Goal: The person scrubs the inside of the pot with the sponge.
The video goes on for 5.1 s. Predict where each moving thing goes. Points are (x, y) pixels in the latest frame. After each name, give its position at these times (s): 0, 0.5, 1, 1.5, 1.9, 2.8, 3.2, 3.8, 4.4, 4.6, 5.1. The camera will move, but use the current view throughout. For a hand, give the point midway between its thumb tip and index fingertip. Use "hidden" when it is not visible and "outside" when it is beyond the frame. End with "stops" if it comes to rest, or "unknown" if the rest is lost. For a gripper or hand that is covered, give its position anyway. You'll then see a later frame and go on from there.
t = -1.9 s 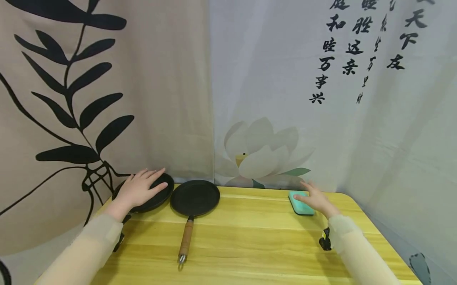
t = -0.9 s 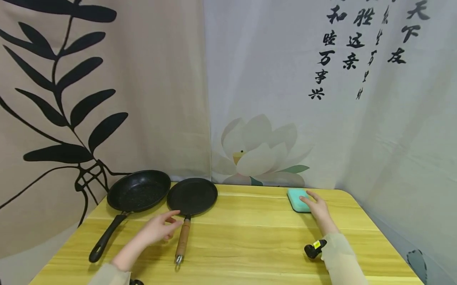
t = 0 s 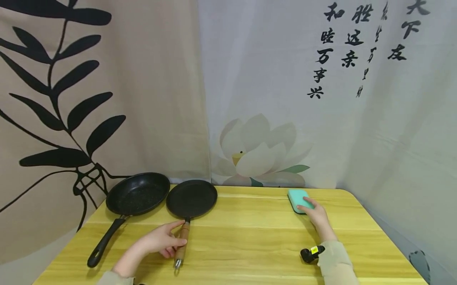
small black pan with wooden handle: (192, 199) (192, 199) (197, 202) (214, 203) (226, 203) stops
turquoise sponge: (301, 201) (300, 202) (300, 203) (299, 203) (299, 203) (296, 201) (289, 198) (275, 198) (262, 198) (257, 200) (249, 204)
left hand: (181, 230) (182, 232) (190, 235) (209, 239) (222, 238) (226, 236) stops
right hand: (296, 201) (295, 203) (295, 204) (295, 205) (295, 204) (293, 200) (286, 198) (273, 198) (260, 198) (255, 201) (247, 205)

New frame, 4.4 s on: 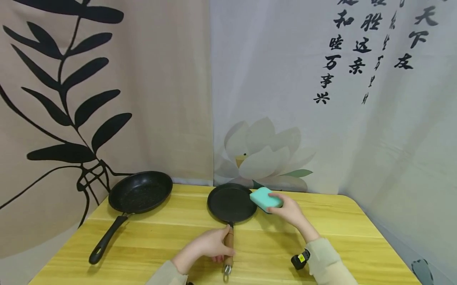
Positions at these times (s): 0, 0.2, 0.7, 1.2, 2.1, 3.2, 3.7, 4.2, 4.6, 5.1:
turquoise sponge: (266, 200) (260, 203) (252, 207) (248, 209) (241, 212) (233, 211) (228, 209) (226, 207) (223, 205) (222, 203)
right hand: (264, 200) (258, 204) (250, 207) (246, 210) (239, 214) (230, 214) (225, 212) (221, 211) (218, 208) (216, 206)

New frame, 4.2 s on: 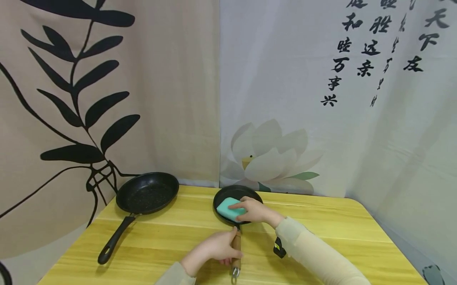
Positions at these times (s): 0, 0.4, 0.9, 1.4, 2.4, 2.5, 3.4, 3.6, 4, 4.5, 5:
turquoise sponge: (232, 209) (229, 207) (228, 204) (228, 202) (229, 198) (229, 198) (232, 197) (234, 196) (239, 196) (244, 197) (245, 200)
right hand: (227, 213) (224, 210) (222, 208) (223, 205) (224, 201) (224, 201) (227, 199) (229, 199) (234, 198) (239, 199) (240, 202)

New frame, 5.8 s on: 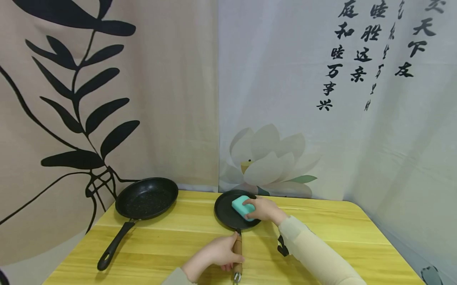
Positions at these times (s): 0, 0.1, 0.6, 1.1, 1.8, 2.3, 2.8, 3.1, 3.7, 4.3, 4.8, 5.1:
turquoise sponge: (245, 208) (244, 208) (244, 212) (242, 212) (239, 214) (239, 215) (234, 212) (233, 210) (229, 207) (228, 204) (230, 200) (232, 199)
right hand: (239, 210) (239, 211) (239, 216) (238, 217) (237, 219) (239, 219) (232, 217) (229, 216) (224, 212) (222, 208) (223, 205) (224, 203)

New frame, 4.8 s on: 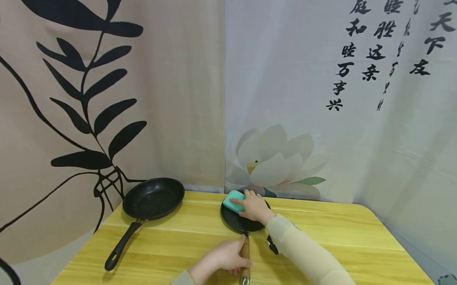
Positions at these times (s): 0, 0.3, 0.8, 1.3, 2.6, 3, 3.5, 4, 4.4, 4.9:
turquoise sponge: (236, 202) (238, 201) (241, 201) (242, 202) (251, 203) (255, 205) (255, 208) (253, 211) (251, 213) (247, 215)
right hand: (229, 207) (231, 205) (234, 203) (235, 204) (244, 204) (247, 205) (247, 209) (245, 213) (242, 216) (239, 216)

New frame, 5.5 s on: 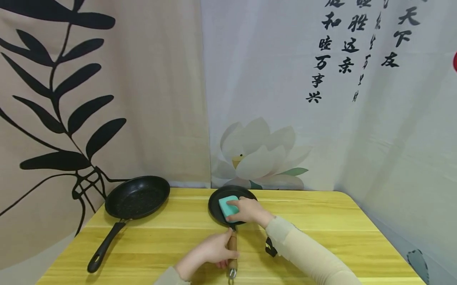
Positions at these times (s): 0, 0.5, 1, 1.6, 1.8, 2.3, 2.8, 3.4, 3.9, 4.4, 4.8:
turquoise sponge: (231, 208) (227, 208) (224, 207) (222, 205) (222, 204) (224, 201) (227, 199) (232, 198) (235, 201) (237, 204) (237, 204)
right hand: (222, 211) (220, 211) (216, 210) (214, 206) (215, 206) (216, 203) (218, 199) (224, 198) (227, 201) (229, 206) (228, 206)

